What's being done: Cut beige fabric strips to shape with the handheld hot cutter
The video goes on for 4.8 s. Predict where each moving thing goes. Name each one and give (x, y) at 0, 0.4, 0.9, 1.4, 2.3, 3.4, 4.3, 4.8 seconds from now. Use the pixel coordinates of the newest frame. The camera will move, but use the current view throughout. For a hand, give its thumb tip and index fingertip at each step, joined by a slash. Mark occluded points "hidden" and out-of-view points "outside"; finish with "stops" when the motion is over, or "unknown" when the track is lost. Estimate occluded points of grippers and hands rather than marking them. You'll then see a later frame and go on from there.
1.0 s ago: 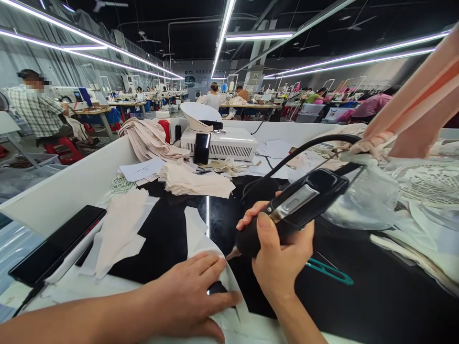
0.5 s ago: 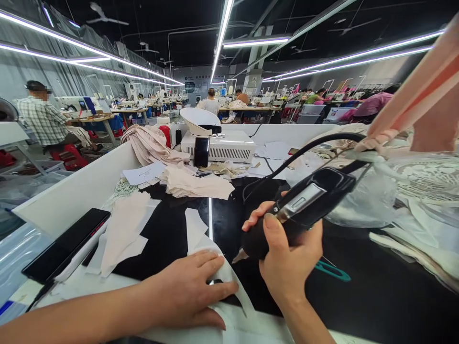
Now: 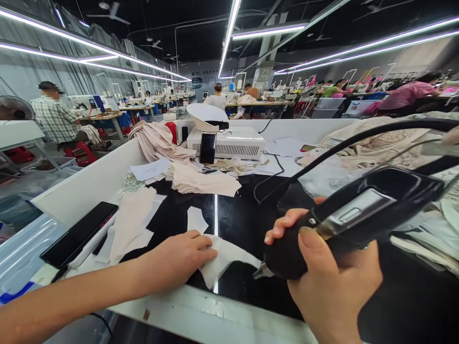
black handheld hot cutter: (351, 218) (396, 245) (391, 259) (381, 256) (370, 250) (375, 243) (358, 230) (343, 234)
pale beige fabric piece: (217, 254) (228, 277) (223, 258) (223, 255) (223, 252) (223, 251) (230, 271) (230, 279)
left hand: (194, 256)/(208, 260) (216, 277)/(214, 277) (252, 309)/(248, 314) (242, 297)/(250, 300) (240, 297)/(250, 295) (237, 297)/(247, 293) (234, 300)/(250, 298) (238, 314)/(255, 307)
right hand: (288, 212)/(309, 205) (313, 231)/(341, 219) (311, 243)/(339, 229) (306, 239)/(337, 226) (300, 237)/(332, 225) (305, 231)/(332, 221) (295, 224)/(309, 224) (283, 224)/(304, 227)

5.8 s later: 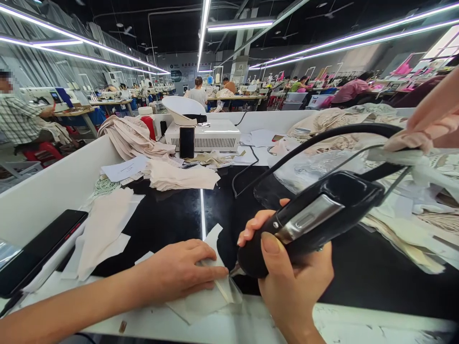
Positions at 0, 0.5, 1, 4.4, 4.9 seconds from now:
black handheld hot cutter: (310, 220) (308, 221) (295, 207) (275, 215) (273, 213)
right hand: (261, 221)/(275, 221) (261, 220)/(277, 218) (249, 207)/(270, 201) (244, 221)/(265, 217) (239, 220)/(261, 215)

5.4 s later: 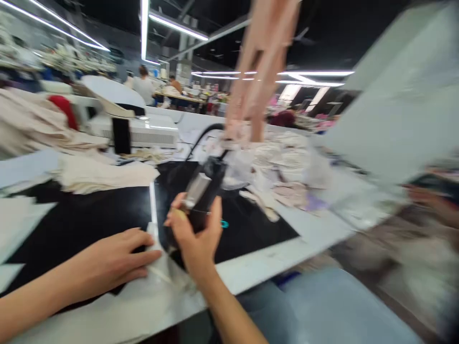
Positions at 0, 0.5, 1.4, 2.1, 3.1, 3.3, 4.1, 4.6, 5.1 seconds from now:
black handheld hot cutter: (197, 199) (213, 192) (209, 192) (207, 185) (200, 185) (200, 184) (198, 180) (203, 178) (194, 177)
pale beige fabric piece: (147, 298) (148, 288) (143, 290) (145, 289) (142, 287) (144, 284) (144, 284) (143, 290) (138, 297)
left hand: (153, 267)/(159, 260) (156, 274)/(164, 253) (153, 275)/(164, 252) (154, 275)/(164, 252) (153, 247)/(160, 240) (148, 251)/(157, 243) (148, 252)/(158, 245) (147, 247)/(157, 244) (161, 253)/(163, 257)
right hand: (165, 208)/(189, 198) (175, 198)/(192, 196) (175, 197)/(188, 195) (173, 190)/(187, 188) (166, 191)/(181, 189) (166, 190)/(181, 190) (164, 183)/(180, 184) (168, 183)/(189, 181) (183, 218)/(193, 188)

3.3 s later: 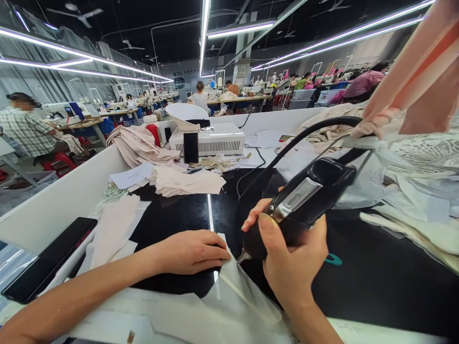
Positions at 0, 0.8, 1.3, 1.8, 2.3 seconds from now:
black handheld hot cutter: (298, 203) (292, 196) (299, 194) (276, 190) (276, 190)
pale beige fabric piece: (222, 304) (222, 304) (223, 311) (216, 315) (210, 304)
teal thread snips: (331, 259) (331, 259) (331, 259) (331, 259) (302, 256)
left hand: (224, 267)/(231, 261) (225, 268)/(232, 263) (223, 263)/(231, 261) (238, 274)/(239, 279) (230, 265)/(224, 270)
right hand: (252, 206)/(270, 206) (247, 197)/(267, 200) (252, 197)/(279, 197) (265, 240)/(275, 204) (279, 252)/(282, 241)

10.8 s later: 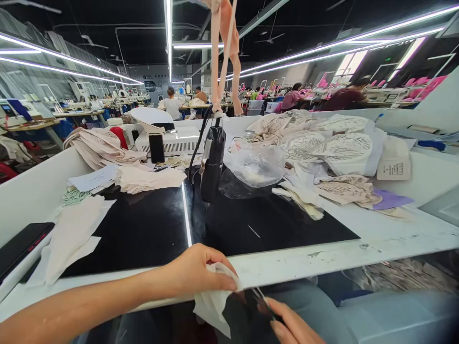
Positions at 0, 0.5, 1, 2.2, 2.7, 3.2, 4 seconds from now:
pale beige fabric piece: (214, 298) (208, 296) (205, 304) (188, 271) (177, 275) (159, 214) (154, 177)
teal thread snips: hidden (285, 278) (236, 229) (246, 224) (246, 224) (246, 224) hidden
left hand: (242, 294)/(237, 286) (243, 287)/(231, 283) (233, 284)/(218, 284) (184, 240)/(176, 246) unknown

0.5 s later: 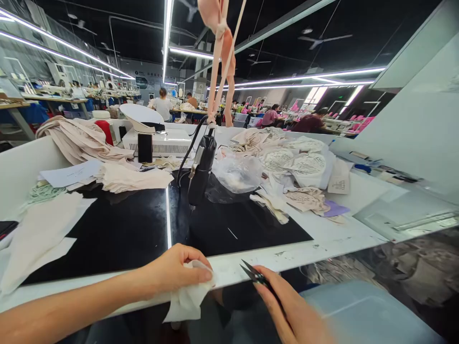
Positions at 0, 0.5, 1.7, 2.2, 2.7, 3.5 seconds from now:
pale beige fabric piece: (188, 294) (184, 302) (170, 272) (159, 275) (145, 215) (140, 177)
teal thread snips: (256, 275) (216, 231) (227, 226) (227, 226) (227, 226) hidden
left hand: (221, 284)/(210, 281) (212, 282)/(198, 283) (169, 241)/(159, 248) unknown
right hand: (254, 282)/(245, 265) (214, 236)/(217, 230) (188, 305)/(189, 305) (179, 300)/(193, 303) unknown

